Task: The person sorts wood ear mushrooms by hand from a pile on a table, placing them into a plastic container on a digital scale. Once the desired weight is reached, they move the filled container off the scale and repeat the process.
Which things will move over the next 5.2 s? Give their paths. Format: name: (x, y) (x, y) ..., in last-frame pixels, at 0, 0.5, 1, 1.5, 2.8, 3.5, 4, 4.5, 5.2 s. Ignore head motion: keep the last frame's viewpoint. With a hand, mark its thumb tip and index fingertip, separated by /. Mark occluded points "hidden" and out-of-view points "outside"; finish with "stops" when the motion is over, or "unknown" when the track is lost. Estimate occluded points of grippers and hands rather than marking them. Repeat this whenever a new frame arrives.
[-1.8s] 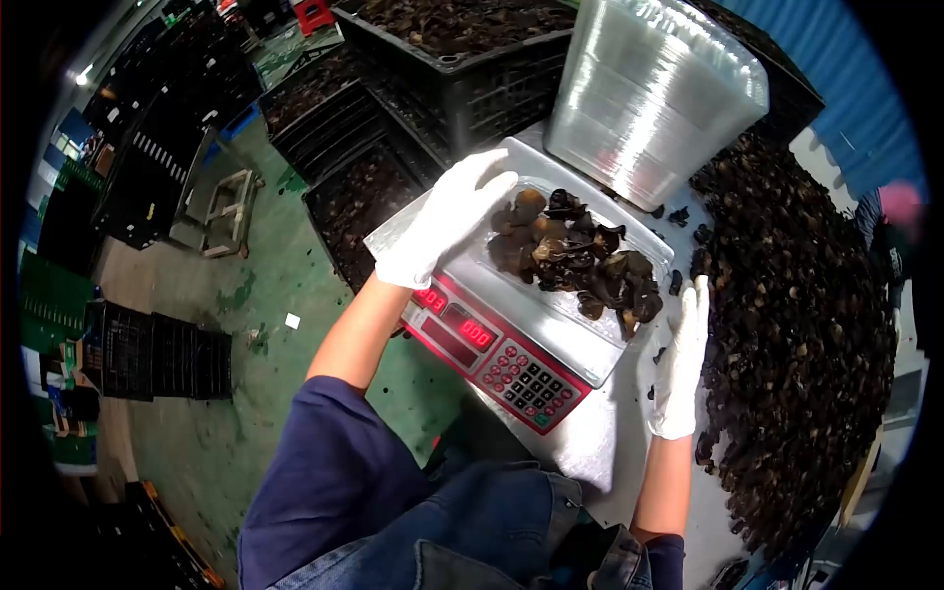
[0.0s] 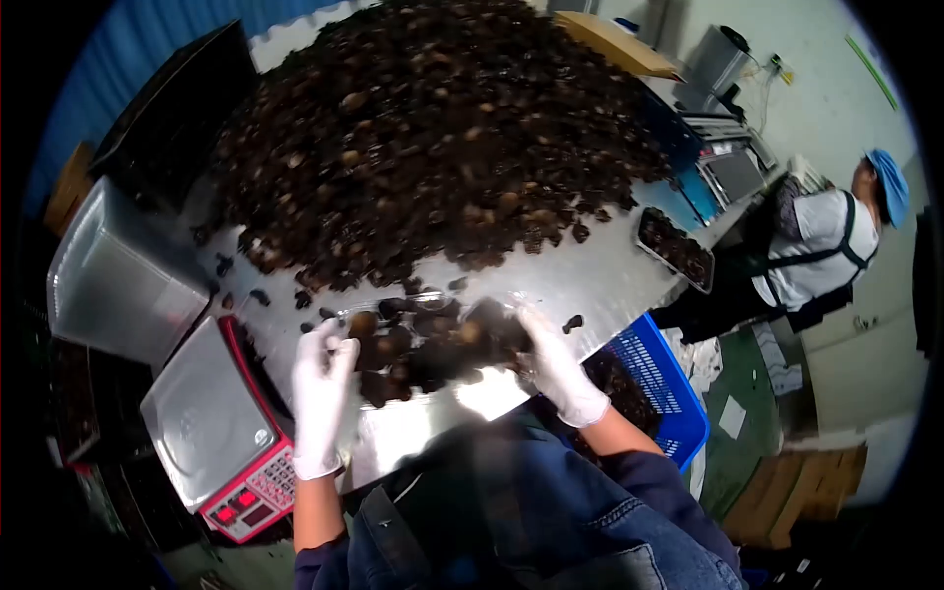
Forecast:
clear plastic tray of mushrooms: (435, 347) (664, 295) (665, 257) (647, 232) stops
clear plastic tray: hidden hidden hidden hidden (85, 302) (205, 409) stops
left hand: (350, 343)/(335, 324) (628, 279)/(608, 251) (289, 190)/(280, 147) (80, 262)/(81, 246) (96, 351)/(91, 327) (365, 404)/(336, 360) (441, 363)/(375, 318) (437, 356)/(371, 315) (416, 374)/(367, 326)
right hand: (518, 310)/(503, 301) (697, 308)/(686, 305) (701, 281)/(693, 276) (581, 323)/(584, 296) (615, 296)/(615, 285) (437, 305)/(435, 278) (406, 274)/(408, 245) (508, 250)/(517, 225) (422, 346)/(406, 331)

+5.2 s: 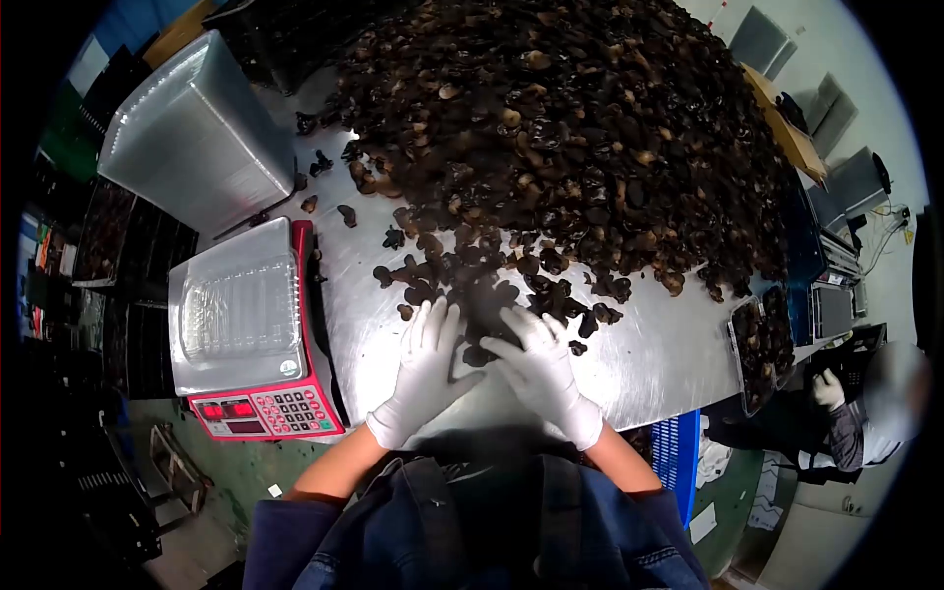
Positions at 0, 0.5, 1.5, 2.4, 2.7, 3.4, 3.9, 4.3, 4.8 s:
left hand: (480, 374)/(455, 306) (472, 387)/(444, 321) (477, 320)/(480, 290) (457, 287)/(460, 269) (415, 326)/(420, 318) (442, 437)/(446, 410) (487, 372)/(490, 335) (480, 396)/(468, 333) (436, 376)/(396, 327)
right hand: (502, 352)/(494, 331) (514, 269)/(516, 243) (518, 264)/(517, 257) (503, 312)/(500, 271) (516, 312)/(516, 287) (473, 371)/(470, 358) (529, 356)/(566, 309) (500, 385)/(499, 351) (600, 291)/(601, 287)

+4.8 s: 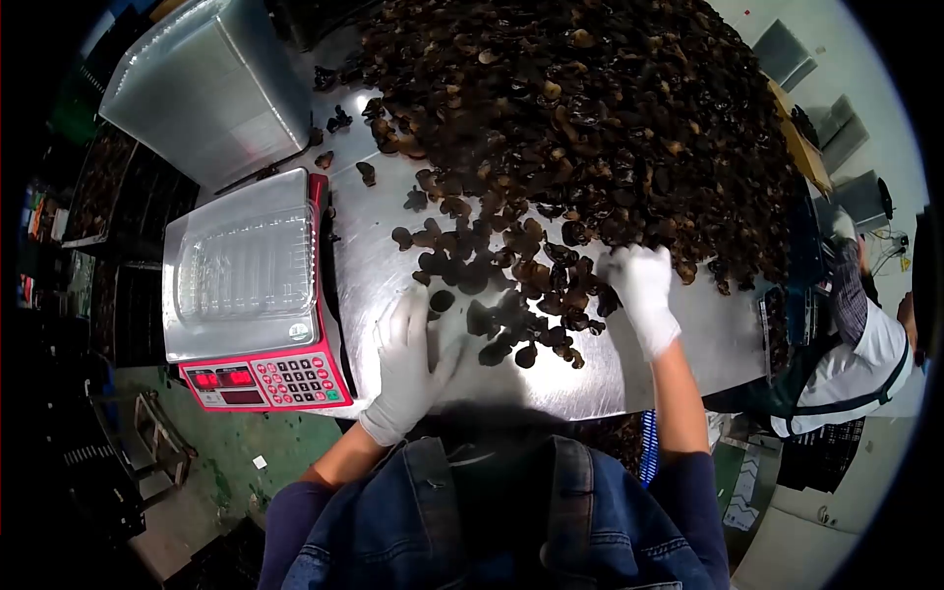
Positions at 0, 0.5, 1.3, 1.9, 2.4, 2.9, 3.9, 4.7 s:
handful of wood ear mushrooms: hidden hidden (510, 324) (510, 324) (552, 315) (545, 333) (217, 256) (233, 261)
left hand: (457, 346)/(422, 291) (475, 310)/(486, 287) (467, 265)/(467, 228) (423, 344)/(417, 305) (506, 364)/(502, 298) (533, 349)/(546, 293) (235, 282)/(206, 235) (210, 240)/(155, 215)
right hand: (621, 272)/(622, 268) (623, 355)/(620, 345) (529, 293)/(531, 270) (557, 261)/(561, 259) (560, 367)/(624, 300) (537, 367)/(554, 304) (252, 277)/(234, 215) (521, 414)/(532, 370)

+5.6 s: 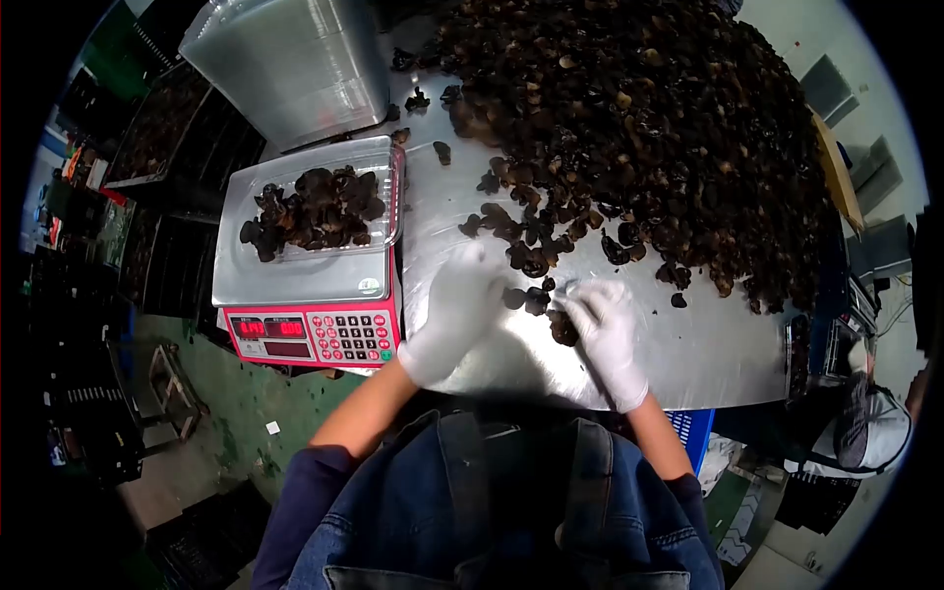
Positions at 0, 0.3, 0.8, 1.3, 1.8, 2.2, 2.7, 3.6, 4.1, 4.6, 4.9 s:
clear plastic tray: (317, 206) (317, 206) (317, 206) (317, 206) (317, 206) (317, 206) (317, 206) (317, 206) (335, 208) (606, 306) (718, 386)
small bunch of wood ear mushrooms: hidden (538, 270) (538, 270) (538, 270) (557, 303) (538, 289) (251, 192) hidden hidden hidden hidden
left hand: (503, 282)/(507, 261) (500, 234)/(502, 226) (496, 297)/(487, 246) (512, 321)/(515, 258) (513, 304)/(531, 242) (524, 295)/(528, 282) (303, 190)/(297, 182) (182, 198)/(200, 183) (290, 248)/(261, 187) (556, 321)/(558, 225) (696, 381)/(712, 308)
right hand: (563, 306)/(567, 292) (568, 256)/(570, 254) (588, 239)/(588, 233) (568, 270)/(572, 247) (561, 343)/(596, 295) (550, 316)/(554, 292) (437, 198)/(433, 173) (441, 143)/(439, 131) (400, 164)/(398, 175) (695, 328)/(678, 305) (758, 416)/(751, 404)

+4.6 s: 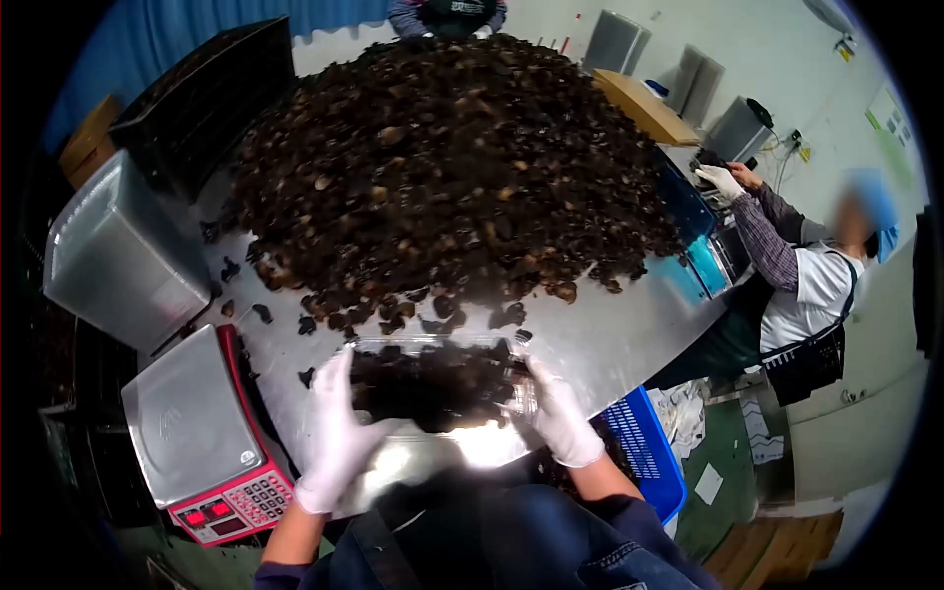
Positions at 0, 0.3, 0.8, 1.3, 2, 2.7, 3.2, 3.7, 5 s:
clear plastic tray: (438, 386) (611, 377) (666, 340) (675, 331) stops
left hand: (396, 423)/(349, 348) (583, 389)/(561, 320) (694, 390)/(690, 363) (769, 428)/(765, 398) (502, 326)/(477, 269) (414, 356)/(336, 302) (488, 375)/(481, 334) (415, 353)/(397, 299) (441, 371)/(445, 337)
right hand: (527, 363)/(503, 350) (671, 374)/(658, 369) (713, 354)/(705, 353) (646, 234)/(656, 234) (491, 239)/(511, 231) (465, 241)/(465, 225) (566, 208)/(570, 203) (397, 206)/(414, 202) (491, 271)/(509, 245)

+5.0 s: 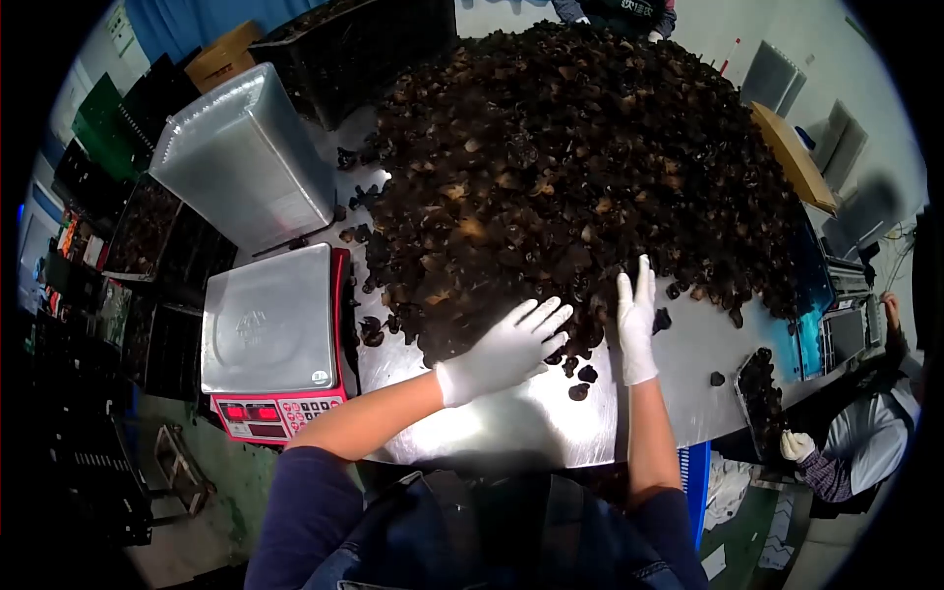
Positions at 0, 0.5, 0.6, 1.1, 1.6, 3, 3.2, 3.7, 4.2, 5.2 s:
clear plastic tray: hidden hidden hidden (212, 114) (250, 330) stops
left hand: (542, 359)/(558, 328) (214, 133)/(230, 111) (213, 128)/(221, 119) (190, 120)/(195, 106) (258, 362)/(261, 331) (448, 325)/(446, 302) (425, 321)/(425, 309) (438, 392)/(419, 358) (466, 338)/(471, 314) (474, 435)/(433, 363)
right hand: (620, 277)/(644, 257) (532, 358)/(564, 317) (559, 348)/(584, 316) (612, 281)/(612, 268) (670, 435)/(671, 431) (534, 370)/(533, 353) (550, 373)/(547, 362) (490, 360)/(499, 353) (599, 390)/(605, 367) (610, 376)/(612, 356)

